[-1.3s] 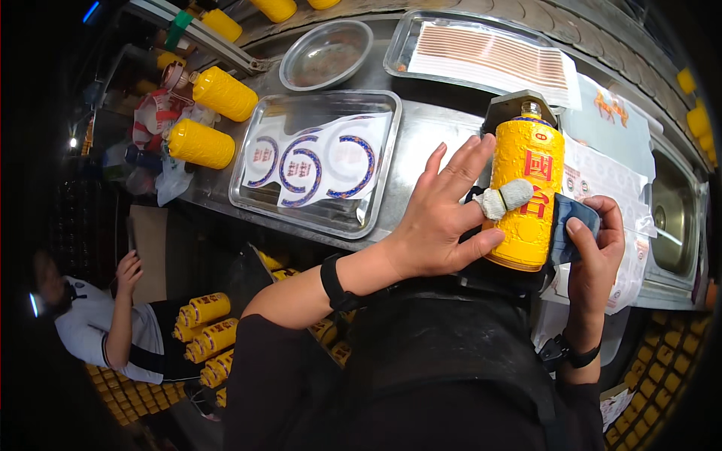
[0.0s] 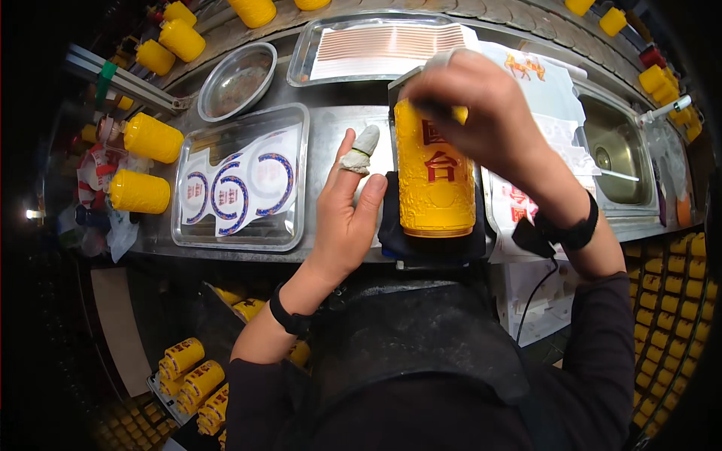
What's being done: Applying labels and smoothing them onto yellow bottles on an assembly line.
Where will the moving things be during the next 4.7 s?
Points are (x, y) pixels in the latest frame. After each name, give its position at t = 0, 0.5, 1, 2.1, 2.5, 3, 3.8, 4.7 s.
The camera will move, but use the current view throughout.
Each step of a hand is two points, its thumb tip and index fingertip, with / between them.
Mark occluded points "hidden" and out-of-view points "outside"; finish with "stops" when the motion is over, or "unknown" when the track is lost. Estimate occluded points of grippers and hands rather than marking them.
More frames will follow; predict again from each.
dark blue squeegee: (434, 110) (463, 226) (535, 167) (559, 142) (560, 169) (474, 271) (486, 272) (506, 258)
small round green and white decal: hidden hidden hidden (523, 120) (495, 141) (437, 185) (440, 189) (449, 196)
left hand: (381, 178)/(376, 143) (418, 175)/(403, 131) (415, 181)/(396, 135) (378, 190)/(362, 153) (375, 191)/(365, 156) (428, 205)/(410, 154) (428, 209)/(405, 156) (391, 202)/(361, 155)
right hand: (443, 109)/(432, 102) (467, 212)/(468, 188) (531, 145)/(530, 145) (537, 117)/(540, 111) (539, 131)/(543, 134) (455, 213)/(461, 213) (465, 213)/(480, 193) (496, 197)/(493, 187)

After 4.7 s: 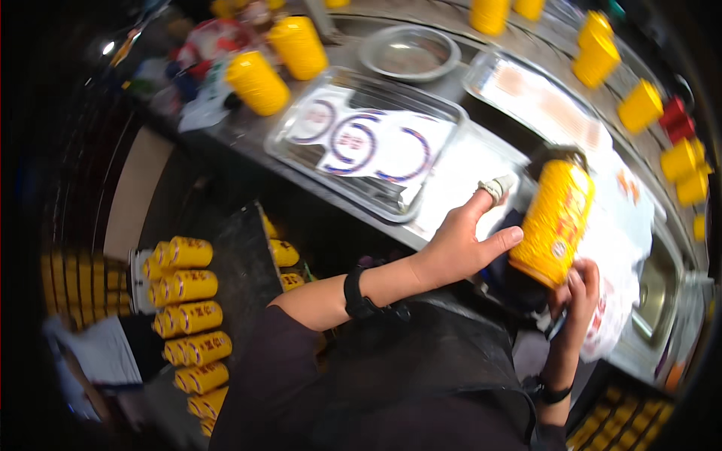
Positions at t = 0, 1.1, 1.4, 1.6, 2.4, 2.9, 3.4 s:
black earbud case: hidden hidden hidden hidden (456, 224) (476, 269) (479, 271)
left hand: (513, 232)/(506, 182) (238, 100)/(215, 112) (224, 100)/(217, 108) (229, 101)/(212, 111) (449, 268)/(412, 191) (471, 283)/(447, 250) (387, 240)/(392, 223)
right hand: (575, 273)/(574, 264) (619, 257)/(618, 254) (614, 260)/(614, 257) (617, 269)/(618, 265) (494, 239)/(493, 208) (480, 281)/(493, 255) (471, 297)/(483, 260)

